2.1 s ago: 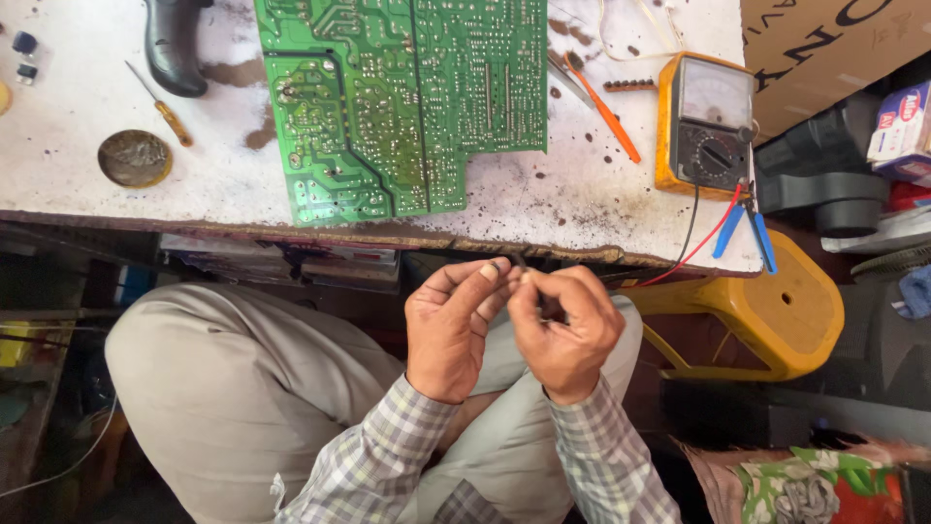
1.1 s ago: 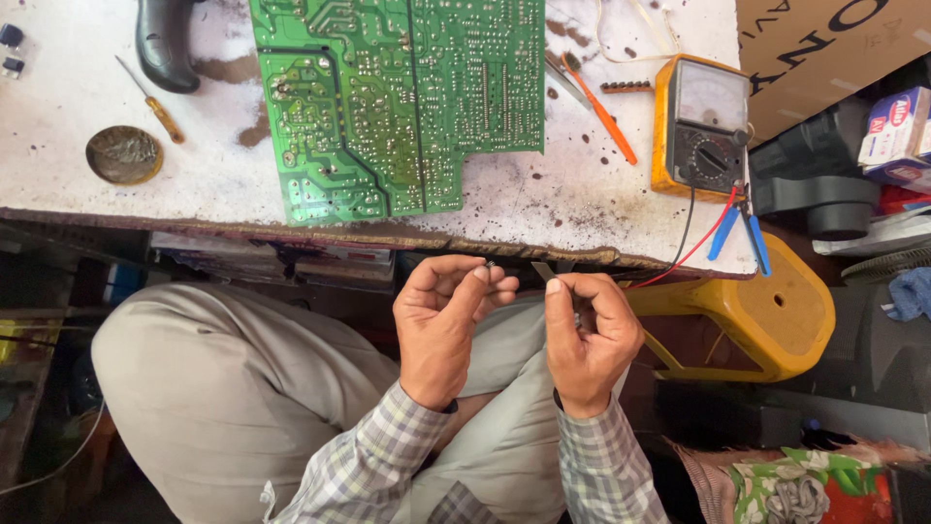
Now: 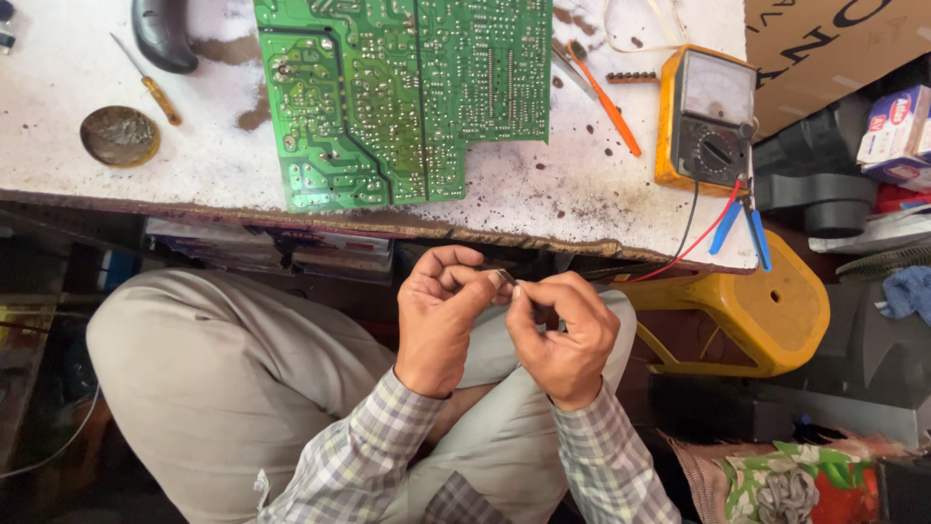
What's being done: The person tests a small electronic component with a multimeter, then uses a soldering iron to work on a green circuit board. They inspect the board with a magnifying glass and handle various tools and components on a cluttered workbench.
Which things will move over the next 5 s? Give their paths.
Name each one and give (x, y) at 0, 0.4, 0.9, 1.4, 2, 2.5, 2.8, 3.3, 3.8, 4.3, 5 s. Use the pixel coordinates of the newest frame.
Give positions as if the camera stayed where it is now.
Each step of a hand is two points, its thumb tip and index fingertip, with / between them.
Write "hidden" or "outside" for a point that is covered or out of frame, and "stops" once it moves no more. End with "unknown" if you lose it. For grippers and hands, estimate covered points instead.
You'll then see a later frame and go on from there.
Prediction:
small black electronic component: (503, 275) (507, 276) (500, 275) (502, 274) (495, 273) (493, 279) (493, 282) (437, 284) (433, 261) (474, 245) (492, 274)
flat dark metal blade: (511, 281) (515, 285) (510, 282) (515, 274) (507, 280) (506, 291) (506, 288) (598, 112) (567, 128) stops
metal tweezers: (575, 74) (575, 74) (575, 74) (575, 74) (575, 74) (575, 74) (575, 74) (575, 74) (577, 140) (579, 214) (506, 285)
left hand: (490, 276)/(475, 256) (491, 278)/(476, 260) (487, 274)/(475, 258) (487, 277)/(484, 263) (482, 275)/(488, 262) (478, 279)/(487, 266) (477, 284)/(485, 271) (423, 290)/(434, 279) (421, 264)/(435, 264) (460, 241)/(469, 241) (479, 268)/(490, 271)
right hand: (519, 289)/(527, 288) (524, 293)/(529, 293) (520, 290)/(527, 289) (524, 282)/(530, 279) (518, 291)/(525, 287) (517, 296)/(526, 293) (518, 293)/(527, 289) (604, 119)/(611, 112) (546, 44)/(551, 33) (589, 208)/(573, 217) (509, 291)/(516, 285)

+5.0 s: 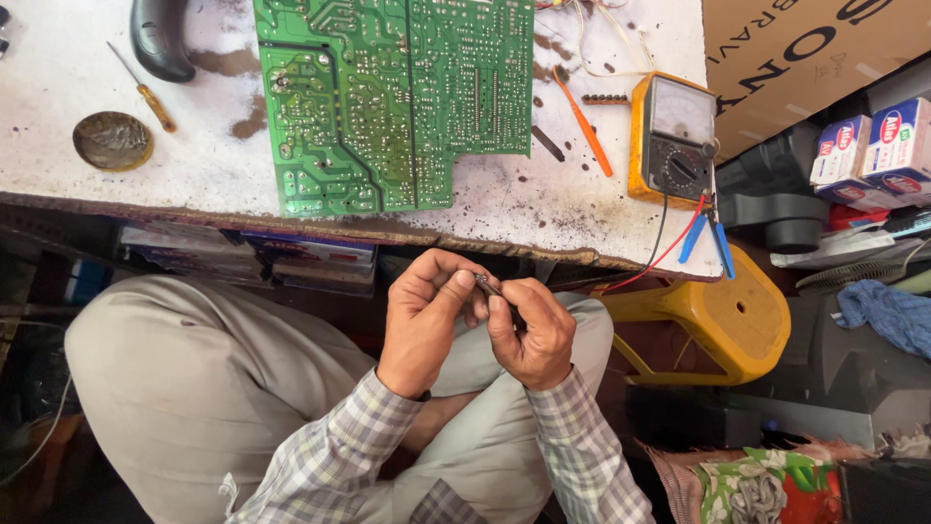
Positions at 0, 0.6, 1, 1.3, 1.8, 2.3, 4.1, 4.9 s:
small black electronic component: (479, 278) (476, 280) (474, 287) (474, 287) (464, 282) (441, 274) (464, 320) hidden
metal tweezers: (492, 290) (489, 290) (487, 295) (486, 296) (491, 298) (575, 121) (577, 103) (577, 103)
left hand: (467, 272)/(477, 275) (466, 275)/(474, 281) (464, 280)/(470, 285) (464, 280)/(470, 287) (452, 274)/(456, 280) (428, 271)/(435, 272) (455, 320)/(456, 321) (516, 337)/(516, 342)
right hand: (495, 294)/(502, 289) (490, 293)/(499, 287) (488, 295)/(495, 299) (488, 298)/(493, 305) (502, 300)/(504, 298) (577, 134)/(581, 134) (551, 307)/(535, 305) (464, 321)/(457, 321)

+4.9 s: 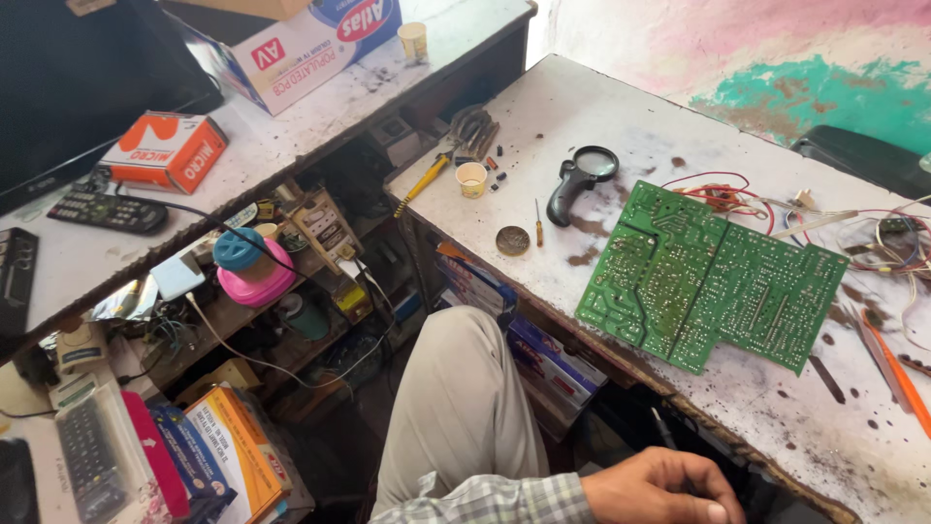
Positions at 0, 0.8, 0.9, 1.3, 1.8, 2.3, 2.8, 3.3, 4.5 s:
small black electronic component: hidden hidden hidden (705, 475) (687, 435) (716, 468) (710, 473) (723, 480) (719, 484)
red multimeter probe: hidden outside outside outside outside (765, 498) (765, 503) outside outside
black multimeter probe: (665, 432) (683, 427) (681, 425) (688, 509) (731, 510) (761, 482) (759, 487) (729, 507) (724, 496)
left hand: (716, 515)/(713, 523) (728, 516)/(734, 513) (732, 509)/(734, 507) (705, 488)/(706, 486) (682, 435)/(686, 439) (709, 460)/(715, 460) (701, 462)/(710, 461) (711, 464)/(717, 467) (712, 471)/(718, 471)
right hand: (659, 488)/(651, 486) outside outside/(734, 521) outside/(686, 518) outside/(706, 515) (728, 483)/(716, 479) (726, 487)/(714, 485) outside/(726, 523) outside/(719, 512)

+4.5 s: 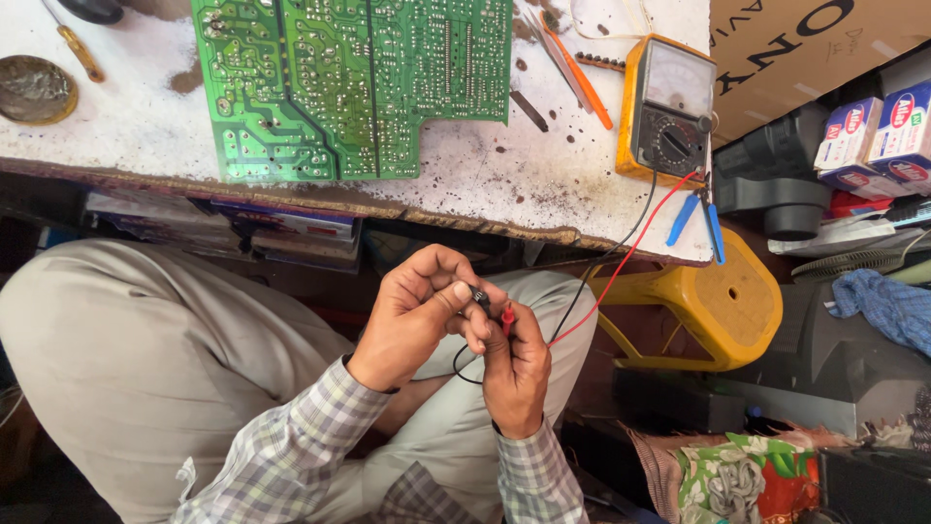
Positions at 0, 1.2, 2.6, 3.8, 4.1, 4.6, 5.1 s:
small black electronic component: (474, 291) (483, 292) (482, 299) (486, 290) (508, 286) stops
red multimeter probe: (508, 319) (506, 315) (520, 321) (553, 321) (523, 363) (517, 302) (516, 302)
black multimeter probe: (482, 300) (485, 301) (486, 307) (495, 324) (521, 316) (557, 266) (554, 303)
left hand: (464, 282)/(470, 279) (473, 284)/(480, 281) (472, 293)/(480, 286) (479, 284)/(484, 279) (496, 283)/(501, 277) stops
right hand: (489, 319)/(485, 305) (509, 328)/(514, 303) (519, 332)/(528, 304) (557, 332)/(535, 321) (539, 366)/(510, 376) (530, 309)/(505, 290) (537, 309)/(537, 282)

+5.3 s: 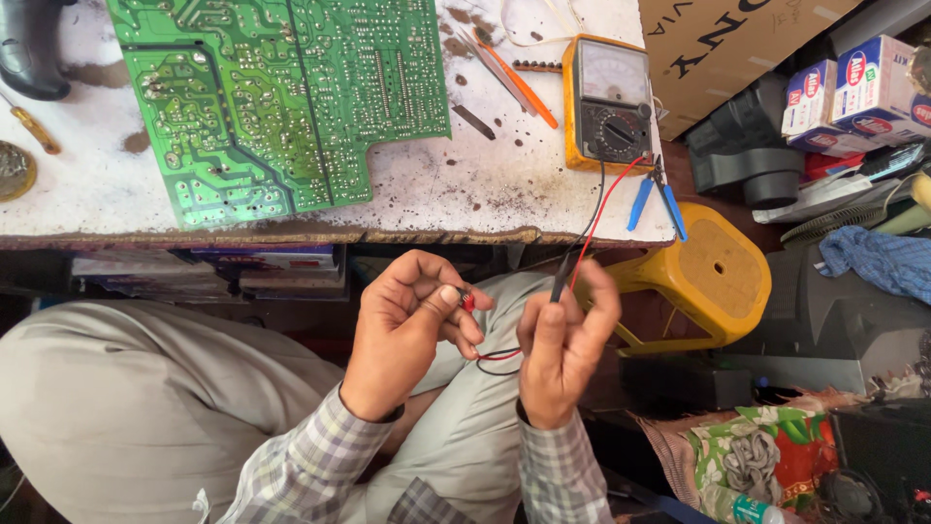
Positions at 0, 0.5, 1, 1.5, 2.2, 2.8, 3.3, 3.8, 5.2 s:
black multimeter probe: (560, 282) (481, 322) (483, 321) (486, 323) (480, 323) (496, 326) (516, 322) (496, 317) (488, 315)
right hand: (556, 309)/(580, 268) (493, 333)/(493, 302) (494, 328)/(494, 302) (496, 334)/(497, 300) (493, 337)/(490, 304) (511, 336)/(509, 305) (520, 330)/(522, 303) (506, 325)/(509, 300) (495, 327)/(505, 294)

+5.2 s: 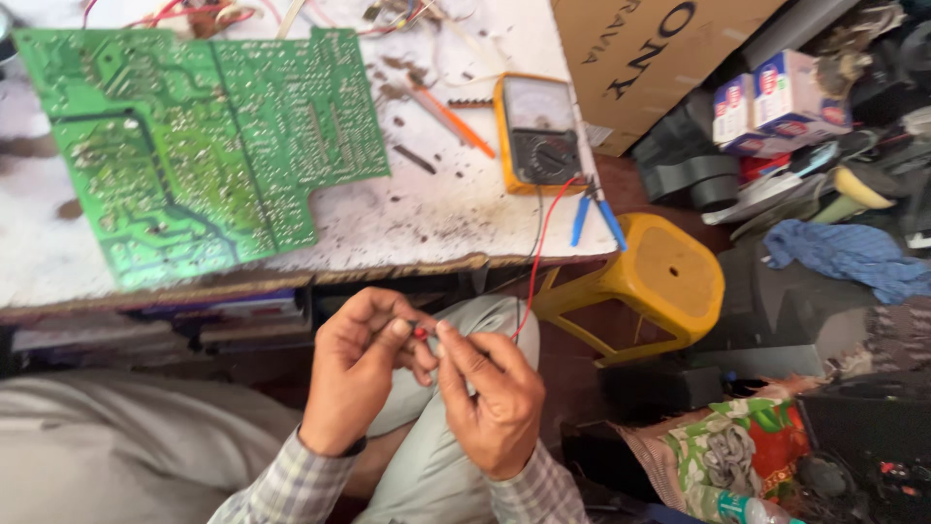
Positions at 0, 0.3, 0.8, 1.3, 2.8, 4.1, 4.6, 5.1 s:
small black electronic component: (412, 325) (415, 325) (416, 329) (399, 317) (403, 333) (399, 336) stops
red multimeter probe: (420, 332) (424, 333) (423, 338) (408, 330) (453, 373) (429, 348) (421, 344) (418, 344)
black multimeter probe: (433, 344) (441, 344) (436, 351) (467, 336) (421, 350) (407, 339) stops
left hand: (403, 320)/(411, 315) (407, 320)/(416, 319) (407, 325)/(413, 321) (389, 313)/(393, 311) (387, 324)/(397, 323) stops
right hand: (442, 354)/(446, 321) (449, 351)/(451, 321) (448, 357)/(447, 326) (471, 347)/(460, 321) (441, 363)/(447, 347) (437, 356)/(435, 329) (432, 352)/(422, 328) (431, 354)/(421, 326)

